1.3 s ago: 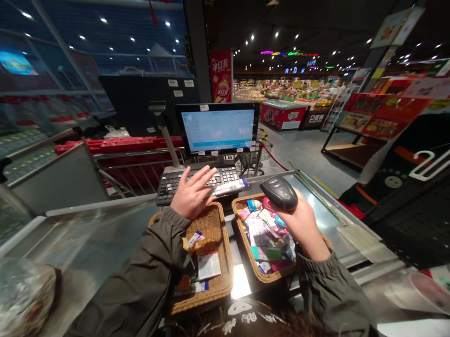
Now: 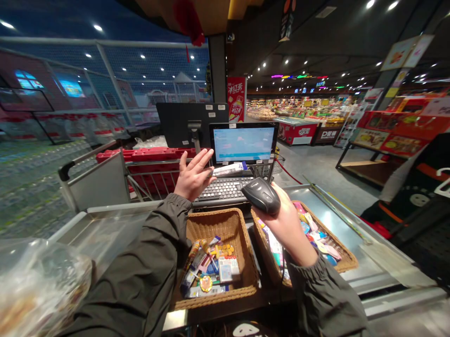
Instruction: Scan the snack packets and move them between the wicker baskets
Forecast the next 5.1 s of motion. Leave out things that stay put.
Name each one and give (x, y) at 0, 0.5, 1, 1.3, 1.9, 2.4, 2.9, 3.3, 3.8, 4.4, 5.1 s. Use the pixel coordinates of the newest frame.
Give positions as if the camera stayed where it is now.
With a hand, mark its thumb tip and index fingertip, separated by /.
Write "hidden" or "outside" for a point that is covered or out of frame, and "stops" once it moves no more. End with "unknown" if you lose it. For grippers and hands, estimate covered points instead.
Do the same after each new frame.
black barcode scanner: (262, 197) (257, 202) (252, 211) (250, 214) (265, 224) (324, 219) (326, 215) (323, 213) (323, 213) (293, 190) (253, 194)
white and blue snack stick packet: (229, 169) (220, 185) (217, 237) (216, 264) hidden hidden hidden hidden hidden hidden hidden
pale pink rounded snack packet: hidden hidden hidden hidden hidden hidden hidden hidden hidden (263, 172) (237, 169)
left hand: (214, 176)/(214, 173) (207, 191)/(206, 189) (205, 242)/(205, 238) (204, 265)/(205, 259) (218, 254)/(221, 246) (273, 228)/(275, 222) (281, 229)/(290, 218) (282, 222)/(284, 219) (284, 209)/(285, 213) (248, 166)/(248, 170) (224, 165)/(225, 169)
right hand: (255, 207)/(260, 189) (251, 213)/(257, 194) (247, 221)/(250, 206) (246, 226)/(249, 209) (262, 234)/(263, 220) (316, 227)/(319, 221) (320, 222)/(323, 214) (318, 218)/(324, 209) (318, 219)/(322, 209) (288, 198)/(290, 182) (255, 207)/(252, 190)

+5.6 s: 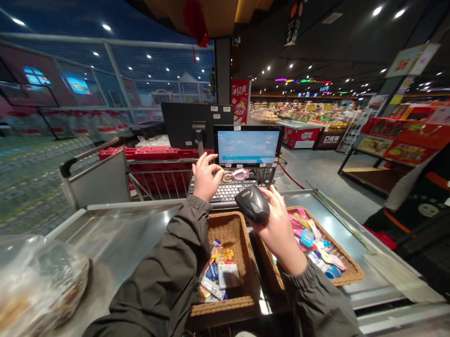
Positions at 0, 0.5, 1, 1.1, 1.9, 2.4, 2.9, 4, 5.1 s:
black barcode scanner: (252, 203) (252, 215) (249, 223) (250, 224) (324, 223) (348, 226) (342, 222) (272, 187) (259, 200)
pale pink rounded snack packet: (236, 175) (224, 209) (224, 255) (225, 257) hidden hidden hidden (230, 261) (230, 261)
small bright blue snack packet: (307, 238) (307, 238) (307, 238) (307, 238) (307, 238) (307, 238) (302, 227) (244, 174) (241, 176)
left hand: (221, 171)/(223, 175) (213, 201)/(213, 204) (216, 243)/(217, 248) (219, 248)/(220, 253) (282, 245)/(285, 231) (312, 236)/(310, 238) (296, 226)/(298, 226) (234, 179)/(234, 177) (230, 179)/(231, 177)
right hand: (255, 216)/(252, 198) (250, 228)/(248, 212) (247, 235)/(246, 220) (249, 236)/(248, 220) (315, 229)/(325, 215) (339, 231)/(350, 221) (335, 227)/(343, 217) (268, 198)/(272, 184) (256, 210)/(258, 194)

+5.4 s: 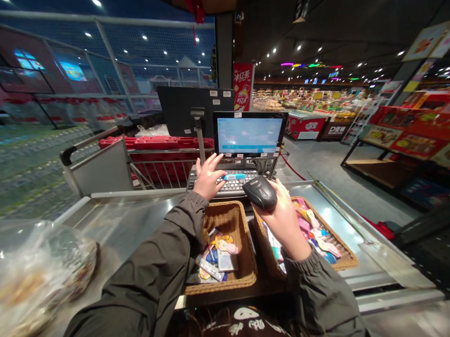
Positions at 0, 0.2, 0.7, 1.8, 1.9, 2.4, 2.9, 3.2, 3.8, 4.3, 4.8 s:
black barcode scanner: (260, 193) (256, 200) (248, 215) (302, 220) (306, 221) (312, 215) (315, 212) (321, 209) (267, 195) (248, 200) (246, 204)
small bright blue snack packet: (236, 177) (232, 191) (217, 244) hidden hidden hidden hidden hidden hidden (200, 279) (200, 279)
long flat pink printed packet: hidden hidden hidden hidden hidden hidden (277, 227) (285, 191) (261, 163) (244, 161) (240, 161)
left hand: (225, 179)/(226, 177) (221, 192)/(223, 190) (208, 244)/(211, 239) (263, 218)/(266, 216) (268, 216)/(271, 217) (282, 220)/(292, 220) (274, 203)/(274, 205) (263, 184)/(261, 187) (235, 164)/(236, 169) (217, 160)/(218, 166) (212, 160)/(213, 166)
right hand: (256, 202)/(259, 186) (252, 211)/(253, 195) (246, 225)/(245, 211) (297, 230)/(301, 213) (301, 230)/(306, 213) (306, 222)/(311, 207) (309, 220)/(315, 204) (312, 215)/(323, 199) (267, 206)/(269, 190) (251, 212)/(250, 195) (246, 216)/(246, 198)

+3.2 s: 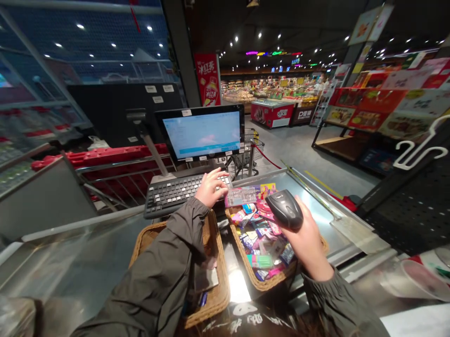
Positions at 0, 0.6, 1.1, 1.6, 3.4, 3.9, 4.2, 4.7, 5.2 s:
black barcode scanner: (285, 210) (221, 210) (197, 222) (193, 231) hidden (285, 222) (288, 213) (281, 202) (276, 200)
long flat pink printed packet: (250, 194) (210, 173) (184, 176) (178, 177) (184, 254) stops
left hand: (227, 190)/(225, 194) (179, 179)/(183, 184) (149, 180)/(154, 187) (142, 182)/(146, 188) (178, 248)/(181, 242) (239, 229)/(234, 224) (249, 221)/(246, 216) (247, 216)/(247, 215) (253, 221)/(247, 215)
right hand: (277, 218)/(286, 198) (223, 224)/(223, 204) (203, 236)/(199, 217) (195, 246)/(192, 222) unknown

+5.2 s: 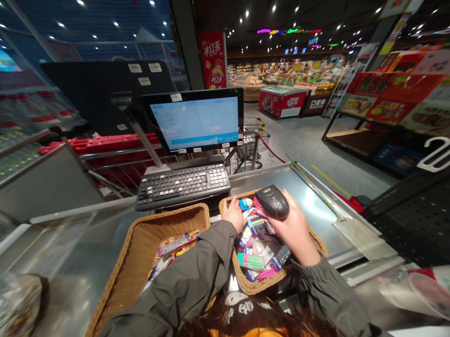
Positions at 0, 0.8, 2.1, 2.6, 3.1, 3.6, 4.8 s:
black barcode scanner: (272, 201) (268, 203) (190, 223) (186, 232) (185, 240) (207, 233) (271, 206)
white and blue snack stick packet: hidden (224, 195) (138, 178) (143, 203) (154, 243) hidden (157, 253)
left hand: (249, 219)/(243, 212) (212, 198)/(212, 198) (147, 184)/(142, 182) (148, 207)/(144, 206) (155, 246)/(152, 245) (171, 245)/(170, 236) (233, 214)/(233, 209)
right hand: (267, 209)/(273, 193) (259, 214)/(268, 193) (183, 239)/(184, 214) (182, 249)/(182, 227) (182, 256)/(183, 238) (201, 248)/(205, 227) (262, 215)/(270, 196)

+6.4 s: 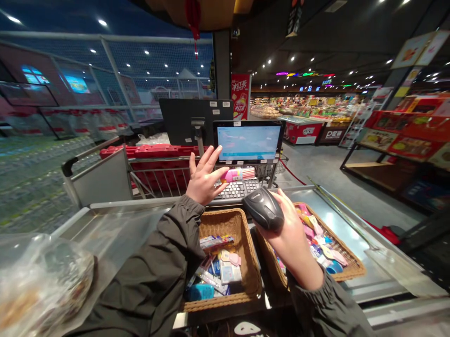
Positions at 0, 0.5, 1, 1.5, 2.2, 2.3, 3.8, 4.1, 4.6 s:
black barcode scanner: (264, 210) (261, 210) (259, 210) (245, 206) (225, 221) (224, 221) (315, 207) (317, 206) (311, 209)
pink and yellow striped candy packet: (238, 174) (235, 174) (232, 176) (212, 198) (203, 251) (200, 257) (200, 257) (200, 257) hidden
left hand: (228, 181)/(228, 172) (226, 181)/(226, 172) (224, 183)/(223, 174) (205, 206)/(205, 197) (195, 258)/(196, 251) (194, 264)/(196, 255) (278, 213)/(277, 217) (281, 212)/(280, 216) (257, 184)/(256, 186)
right hand: (260, 220)/(262, 198) (256, 219)/(256, 202) (255, 221)/(257, 201) (240, 218)/(243, 201) (221, 231)/(223, 220) (221, 232)/(222, 221) (308, 213)/(311, 201) (310, 212)/(316, 199) (306, 216)/(311, 200)

